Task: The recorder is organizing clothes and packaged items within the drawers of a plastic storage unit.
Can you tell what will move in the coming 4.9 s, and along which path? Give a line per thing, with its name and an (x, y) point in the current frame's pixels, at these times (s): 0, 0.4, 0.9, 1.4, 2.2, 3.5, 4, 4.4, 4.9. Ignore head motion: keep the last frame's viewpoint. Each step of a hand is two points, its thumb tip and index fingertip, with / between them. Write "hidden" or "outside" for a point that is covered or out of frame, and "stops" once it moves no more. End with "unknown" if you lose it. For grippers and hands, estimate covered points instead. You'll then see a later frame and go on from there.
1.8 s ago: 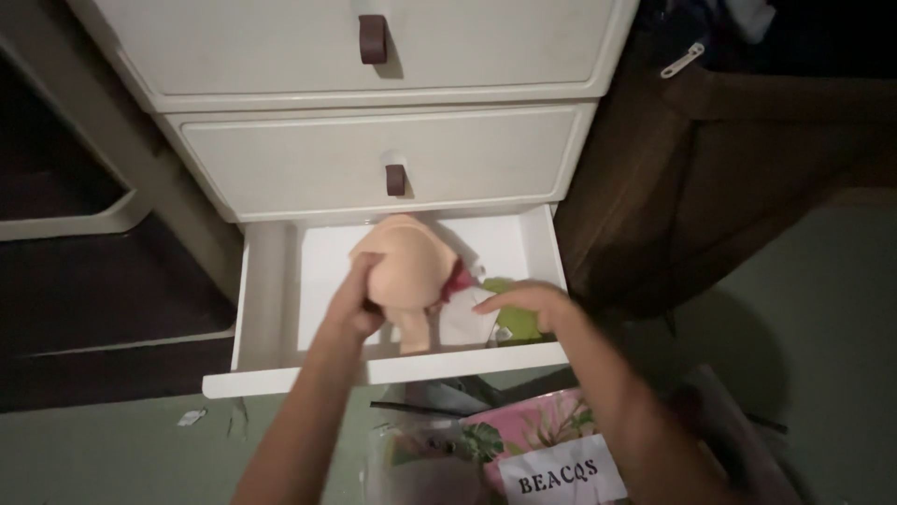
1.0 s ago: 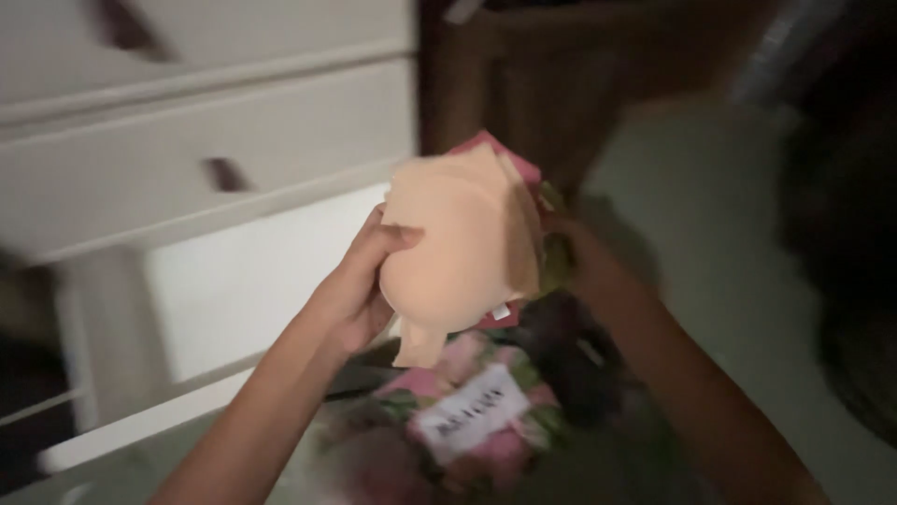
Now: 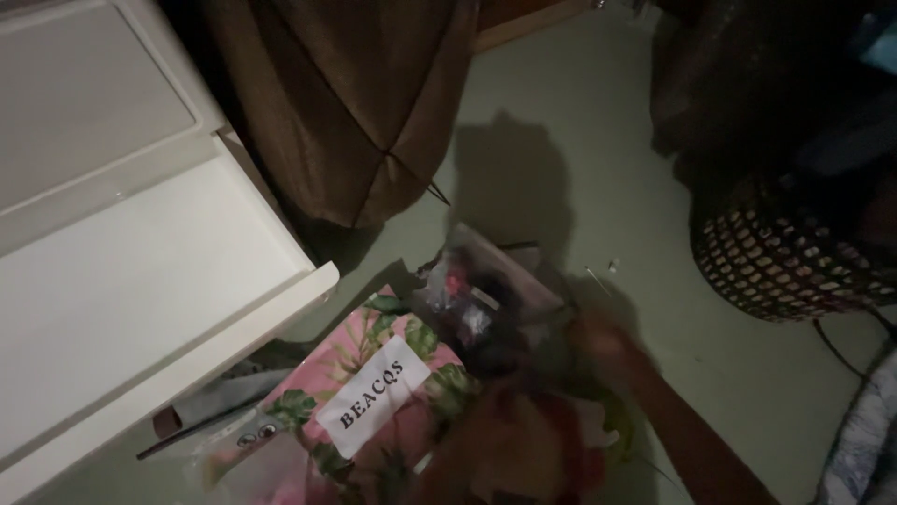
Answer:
frosted bag with pink floral garment: (264, 480) (264, 480) (264, 480) outside outside outside outside (39, 307) (35, 306)
left hand: (525, 427)/(519, 387) (527, 416)/(541, 374) (297, 418)/(304, 397) (270, 501)/(261, 504) (194, 458)/(194, 469) (22, 366)/(30, 329) outside/(0, 329) outside (135, 328)/(78, 258)
right hand: (568, 349)/(572, 344) (518, 303)/(518, 305) (380, 353)/(364, 343) (356, 368)/(332, 367) (293, 491)/(281, 448) (163, 213)/(158, 209) (153, 278)/(145, 270) (128, 257)/(133, 255) (116, 255)/(164, 239)

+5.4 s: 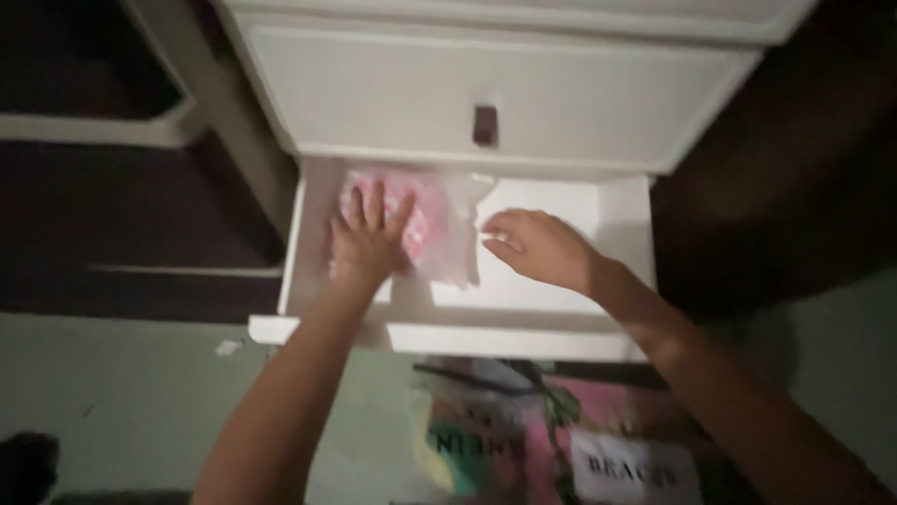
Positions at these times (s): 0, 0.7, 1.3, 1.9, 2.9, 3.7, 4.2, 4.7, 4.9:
frosted bag with pink floral garment: (404, 224) (406, 245) (406, 236) hidden hidden (401, 266) (410, 281) (412, 280) (401, 295)
zip bag with gray striped garment: (476, 377) (465, 378) (452, 408) (463, 223) (402, 229) (396, 189) (388, 202) (401, 200) (406, 193)
left hand: (410, 266)/(408, 192) (396, 288)/(395, 216) (402, 274)/(385, 232) (305, 176)/(380, 180) (347, 241)/(351, 224) (357, 210)/(312, 166) (419, 273)/(397, 232) (416, 275)/(401, 253) (383, 227)/(380, 203)
right hand: (487, 246)/(487, 236) (500, 418)/(495, 382) (485, 379)/(494, 376) (529, 155)/(543, 164) (459, 208)/(450, 201) (441, 193)/(448, 178) (398, 224)/(394, 178) (392, 230)/(367, 198) (410, 242)/(386, 212)

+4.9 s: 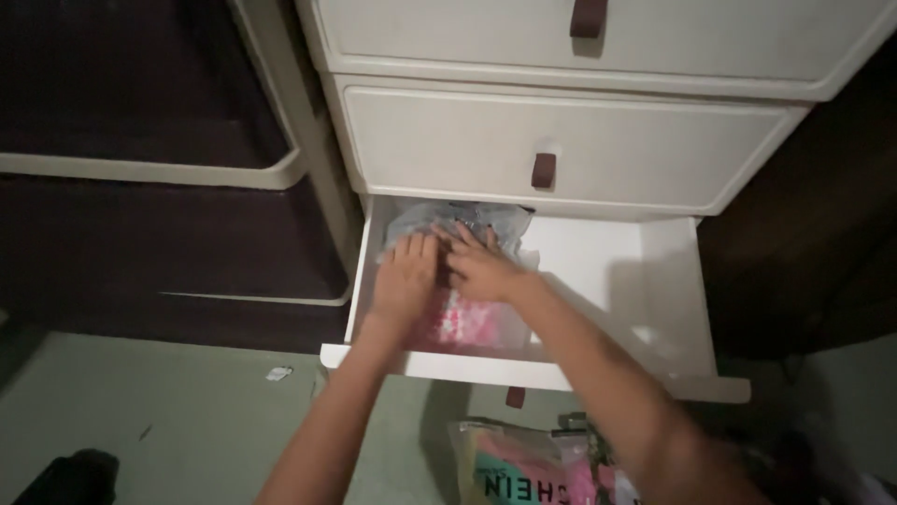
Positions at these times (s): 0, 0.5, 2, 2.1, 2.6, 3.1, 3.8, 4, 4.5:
SHEIN bag with teal, coral and yellow garment: (521, 469) (521, 469) outside outside outside outside (503, 357) (506, 341) (569, 277)
left hand: (430, 267)/(429, 244) (460, 285)/(450, 240) outside/(474, 490) outside/(467, 503) outside outside (461, 343)/(456, 317) (469, 320)/(469, 306) (541, 259)/(536, 258)
right hand: (455, 282)/(434, 252) (472, 287)/(470, 240) (499, 504)/(469, 444) (501, 504)/(473, 444) outside/(465, 452) outside (554, 363)/(559, 334) (563, 335)/(559, 313) (626, 294)/(641, 250)

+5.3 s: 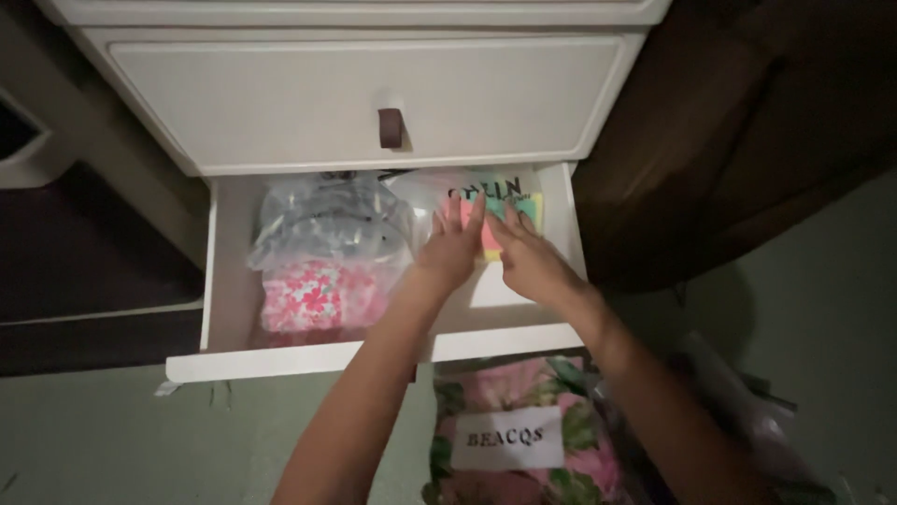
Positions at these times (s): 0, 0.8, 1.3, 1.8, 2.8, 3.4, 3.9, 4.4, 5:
SHEIN bag with teal, coral and yellow garment: (484, 217) (466, 236) stops
pink leaf-print BEACQS bag: (507, 438) (468, 414) (386, 420) (354, 471) stops
SHEIN bag with hot pink garment: hidden (583, 451) (558, 469) (503, 456) (290, 228) (295, 231) (291, 258) (280, 250) (280, 250)
frosted bag with maroon garment: hidden hidden hidden hidden (498, 436) (498, 436) (498, 436) (498, 436) (543, 454)
left hand: (474, 244)/(477, 196) (515, 495)/(536, 466) outside/(429, 441) (440, 427)/(442, 378) (316, 263)/(325, 201) (335, 282)/(326, 206) (331, 291)/(328, 244) (492, 446)/(481, 419) (509, 441)/(513, 440)
right hand: (508, 261)/(490, 210) (559, 386)/(558, 348) (563, 432)/(561, 421) (577, 320)/(557, 307) (360, 222)/(376, 185) (350, 243)/(331, 198) (469, 331)/(454, 318) (587, 426)/(581, 412) (567, 426)/(569, 418)

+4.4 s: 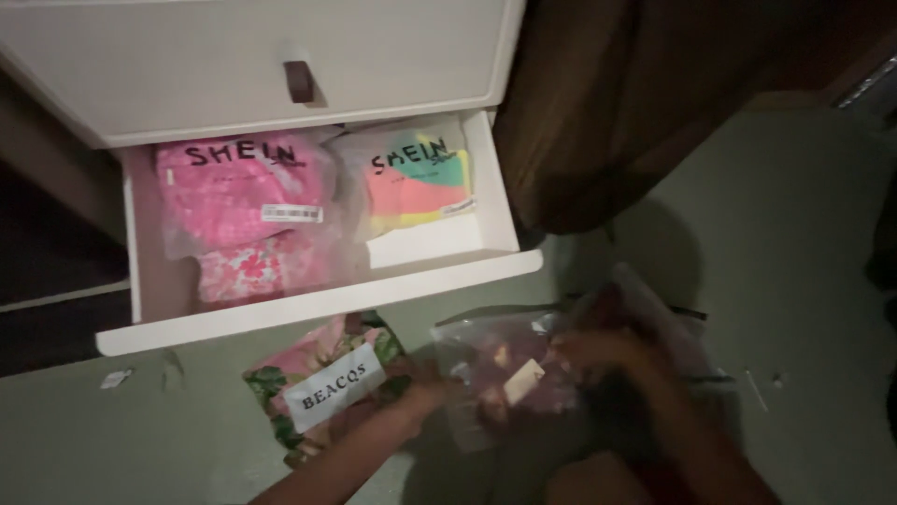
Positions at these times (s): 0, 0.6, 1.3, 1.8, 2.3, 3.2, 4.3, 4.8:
SHEIN bag with teal, coral and yellow garment: (413, 174) (413, 174) (413, 174) (413, 174) (413, 174) (413, 174) (444, 170) (440, 171)
frosted bag with maroon garment: (512, 379) (512, 377) (501, 237) (432, 208) (439, 206) (453, 230) (446, 252) (453, 252)
left hand: (469, 389)/(457, 367) (485, 383)/(488, 383) (439, 255)/(436, 229) (376, 206)/(367, 180) (401, 210)/(392, 207) (436, 191)/(422, 164) (442, 263)/(433, 227) (424, 234)/(415, 211)
right hand: (554, 364)/(549, 351) (537, 367)/(538, 361) (551, 242)/(538, 213) (489, 200)/(473, 170) (497, 200)/(493, 170) (471, 210)/(477, 174) (429, 216)/(412, 195) (475, 217)/(452, 187)

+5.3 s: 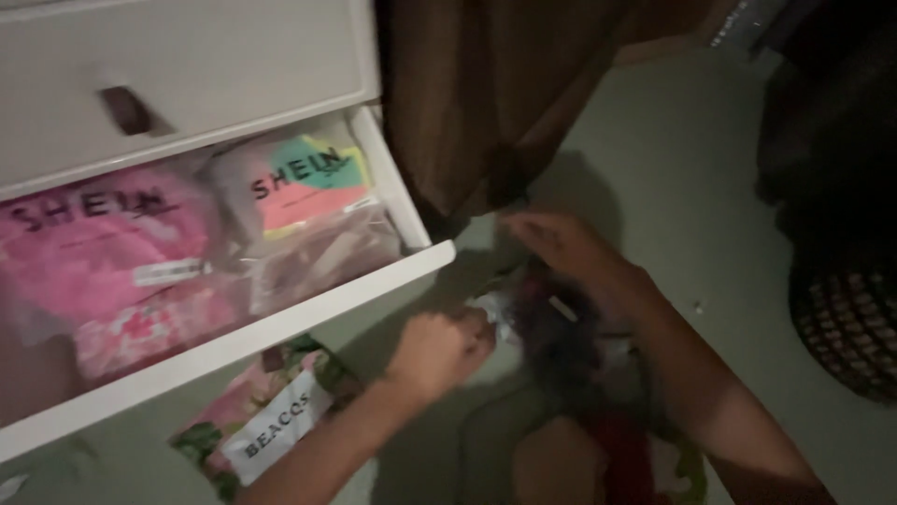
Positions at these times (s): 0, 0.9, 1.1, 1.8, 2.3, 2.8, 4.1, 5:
zip bag with black and red garment: (554, 320) (545, 322) (586, 332) (357, 313) (307, 200) (302, 175) (309, 191) (303, 187)
left hand: (483, 330)/(476, 327) (501, 328)/(494, 285) (505, 329)/(505, 290) (301, 314)/(302, 286) (252, 203)/(276, 203) (280, 165)/(283, 172) (335, 231)/(310, 161) (344, 262)/(308, 210)
right hand: (517, 231)/(503, 223) (591, 319)/(577, 305) (635, 292)/(627, 291) (453, 149)/(437, 160) (375, 178)/(366, 150) (333, 173)/(329, 132) (324, 202)/(334, 138) (370, 247)/(366, 190)

